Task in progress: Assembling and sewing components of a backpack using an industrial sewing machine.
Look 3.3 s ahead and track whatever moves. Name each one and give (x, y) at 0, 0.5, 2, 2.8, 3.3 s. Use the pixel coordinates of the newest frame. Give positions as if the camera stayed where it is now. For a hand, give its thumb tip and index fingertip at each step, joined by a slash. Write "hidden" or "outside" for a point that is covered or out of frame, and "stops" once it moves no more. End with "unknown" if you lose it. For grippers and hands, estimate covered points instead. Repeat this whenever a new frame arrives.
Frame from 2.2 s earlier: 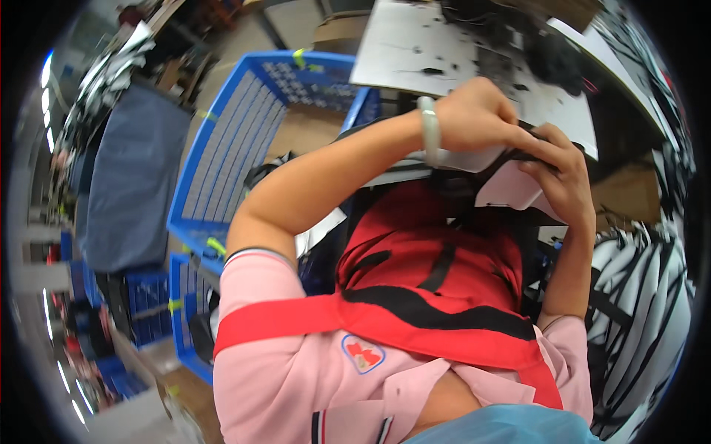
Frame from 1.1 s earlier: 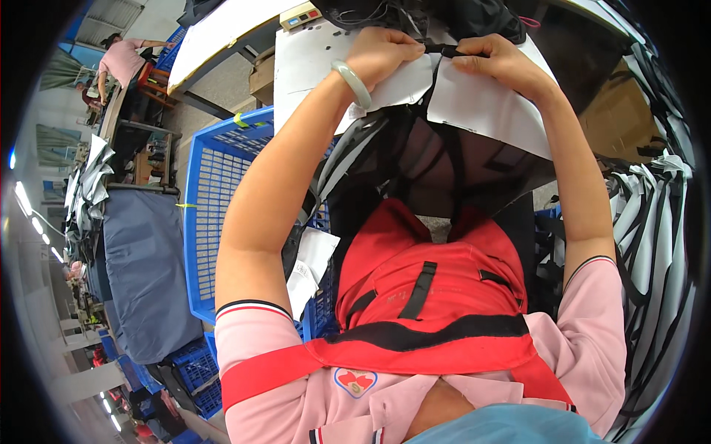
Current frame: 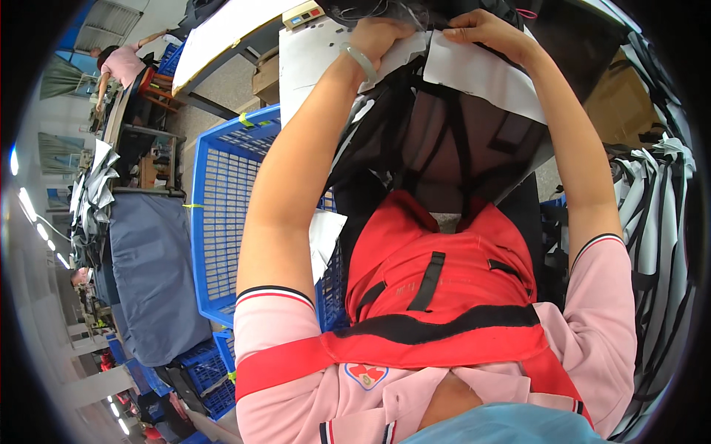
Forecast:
gray and white backpack panels with black straps: (475, 122) (491, 134) hidden hidden hidden
gray and white backpack panel with black straps: (375, 120) (366, 143) (377, 178) (357, 185) (354, 198)
left hand: (413, 28)/(413, 26) (409, 49)/(405, 40) (465, 197)/(467, 197) (450, 195)/(449, 193) (468, 200)/(470, 195)
right hand: (445, 37)/(464, 44) (497, 56)/(506, 66) unknown

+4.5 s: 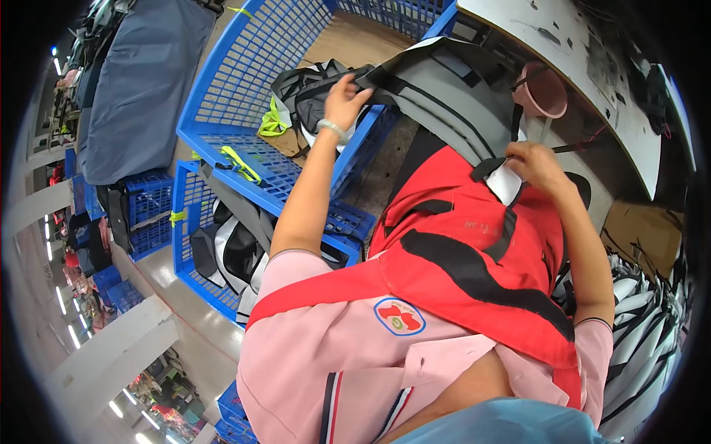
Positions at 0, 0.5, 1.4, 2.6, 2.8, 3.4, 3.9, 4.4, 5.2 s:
gray and white backpack panel with black straps: (450, 100) (490, 119) (493, 152) (631, 212) (625, 180) (619, 153) (627, 151) (611, 190) (562, 206)
gray and white backpack panel with black straps: (317, 94) (353, 144) (367, 152) (678, 240) (662, 192) (611, 131) (602, 119) (606, 147) (523, 133)
left hand: (368, 93)/(356, 80) (484, 155)/(484, 150) (435, 151)/(448, 130) (636, 130)/(624, 133) (638, 109)/(628, 101) (619, 70)/(607, 63) (617, 60)/(609, 54) (616, 96)/(611, 93) (402, 85)/(410, 85)
right hand: (513, 165)/(512, 155) (521, 94)/(514, 82) (473, 138)/(475, 127) (652, 176)/(644, 168) (650, 142)/(643, 135) (639, 99)/(632, 92) (647, 96)/(640, 97) (621, 151)/(616, 128) (577, 181)/(579, 160)

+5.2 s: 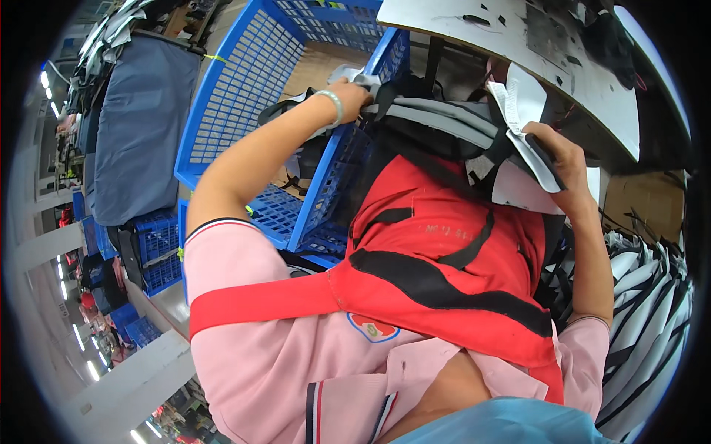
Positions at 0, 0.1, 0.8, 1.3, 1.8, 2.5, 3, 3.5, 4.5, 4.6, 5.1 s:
gray and white backpack panel with black straps: (520, 189) (518, 189) (522, 190) (552, 199) (548, 238) (603, 202) (586, 141) (586, 131) (588, 132) (595, 142) (641, 199)
gray and white backpack panel with black straps: (444, 124) (443, 126) (384, 108) (402, 94) (572, 151) (604, 139) hidden hidden hidden hidden hidden
gray and white backpack panel with black straps: hidden hidden (267, 147) (310, 140) (462, 196) (514, 123) (487, 73) (489, 67) (484, 63) (487, 61) (469, 172)
left hand: (355, 106)/(364, 103) (344, 119)/(350, 115) (292, 148)/(292, 146) (400, 140)/(401, 132) (529, 187)/(530, 177) (589, 113)/(584, 109) (567, 35)/(562, 39) (564, 27)/(561, 30) outside outside/(539, 9) (513, 175)/(511, 177)
right hand: (533, 159)/(527, 136) (536, 159)/(528, 138) (521, 182)/(523, 151) (567, 205)/(572, 188) (555, 237)/(561, 220) (608, 191)/(613, 166) (599, 82)/(594, 78) (596, 65)/(588, 59) (611, 57)/(606, 53) (636, 89)/(629, 84) unknown

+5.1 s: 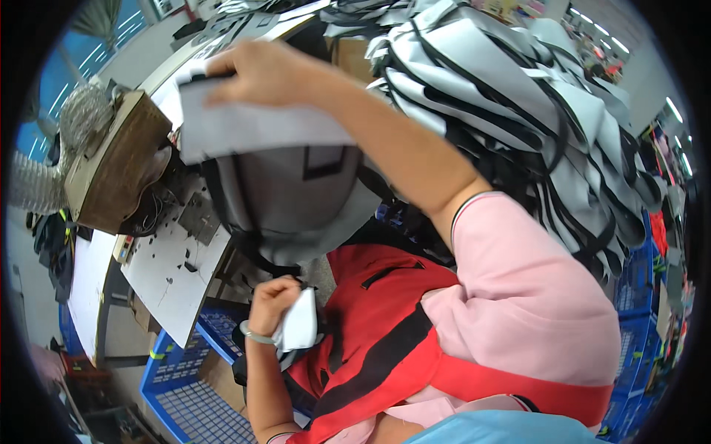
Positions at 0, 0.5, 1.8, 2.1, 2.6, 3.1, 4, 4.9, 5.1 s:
gray and white backpack panel with black straps: (289, 178) (503, 21) hidden hidden hidden hidden hidden hidden hidden
gray and white backpack panel with black straps: (291, 327) (292, 329) (271, 336) (282, 322) (275, 323) (277, 297) (280, 309) (267, 217) (262, 214)
gray and white backpack panel with black straps: hidden hidden (244, 440) (244, 440) (249, 404) (221, 413) (236, 356) (201, 311) (198, 303)
left hand: (296, 290)/(299, 290) (330, 289)/(331, 293) (341, 269)/(342, 264) (263, 350)/(256, 347) (251, 374)/(246, 371) (330, 362)/(322, 372) (229, 264)/(234, 283) (191, 222)/(193, 219) (188, 220)/(191, 216)
right hand: (208, 105)/(218, 83) outside (243, 152)/(223, 158) (327, 313)/(304, 308) (323, 283)/(301, 308) (281, 283)/(267, 290) (246, 273)/(235, 271) (218, 195)/(218, 198) (213, 192)/(214, 193)

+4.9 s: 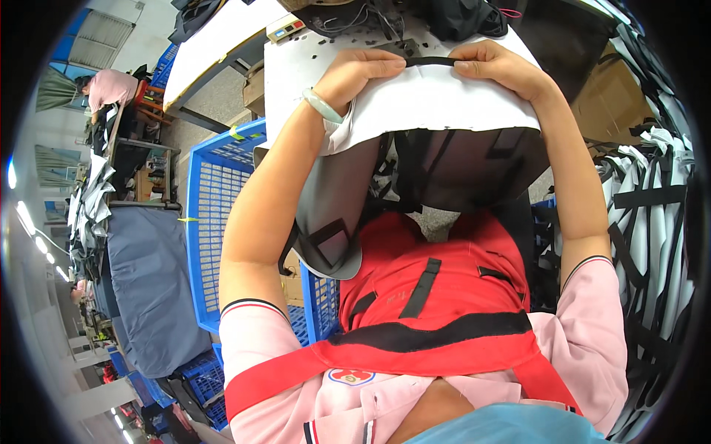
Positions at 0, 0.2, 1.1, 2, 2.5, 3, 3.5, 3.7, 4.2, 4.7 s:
gray and white backpack panel with black straps: (478, 139) (472, 128) (472, 111) (470, 188) (464, 215) (483, 198) (472, 191) (477, 204) (448, 201) (432, 173)
gray and white backpack panel with black straps: (344, 178) (345, 161) (340, 152) (319, 216) (353, 246) (356, 223) (364, 199) (383, 218) (393, 175) (360, 179)
gray and white backpack panel with black straps: hidden hidden hidden hidden (284, 191) (284, 186) (281, 295) (303, 312) (311, 288) (312, 284)
left hand: (401, 68)/(402, 66) (397, 61)/(399, 60) (387, 44)/(390, 41) (418, 119)/(408, 116) (382, 146)/(384, 141) (306, 201)/(311, 189) (357, 199)/(346, 204) (372, 205)/(363, 206) (346, 185)/(337, 195) (335, 203)/(331, 218)
right hand: (455, 73)/(444, 71) (447, 63)/(442, 62) (438, 41)/(435, 35) (417, 164)/(401, 153) (437, 185)/(413, 174) (462, 151)/(444, 134) (452, 264)/(450, 239) (476, 233)/(476, 226) (465, 196)/(459, 188) (417, 206)/(417, 201)

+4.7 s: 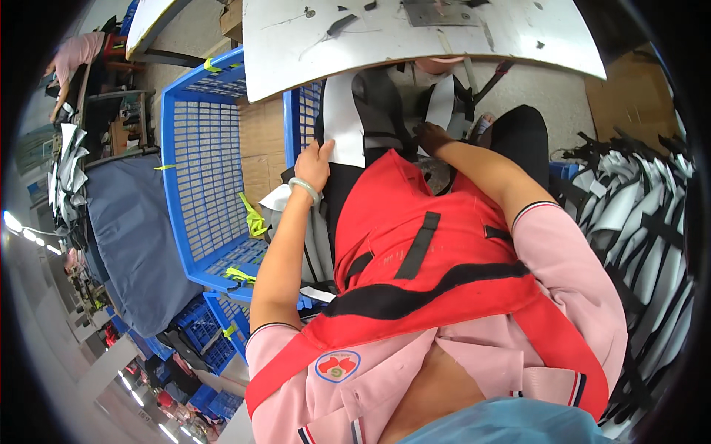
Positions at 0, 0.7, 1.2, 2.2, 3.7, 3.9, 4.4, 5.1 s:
gray and white backpack panel with black straps: (439, 111) (451, 136) (458, 202) (530, 246) (570, 154) (566, 139) (550, 94) (538, 73)
gray and white backpack panel with black straps: (361, 117) (362, 125) (447, 104) (501, 179) hidden hidden hidden hidden
gray and white backpack panel with black straps: (309, 239) (309, 239) (312, 215) (315, 183) (418, 234) (420, 178) (412, 92) (397, 73)
left hand: (330, 142)/(324, 159) (333, 144)/(324, 148) (429, 193)/(436, 176) (432, 151)/(413, 105) (490, 52)/(486, 50) (474, 30)/(474, 31) outside outside
right hand: (420, 144)/(419, 139) (454, 137)/(450, 129) (475, 184)/(480, 166) (557, 239)/(571, 214) (575, 123)/(584, 112) (565, 96)/(580, 90) (538, 37)/(536, 35) outside

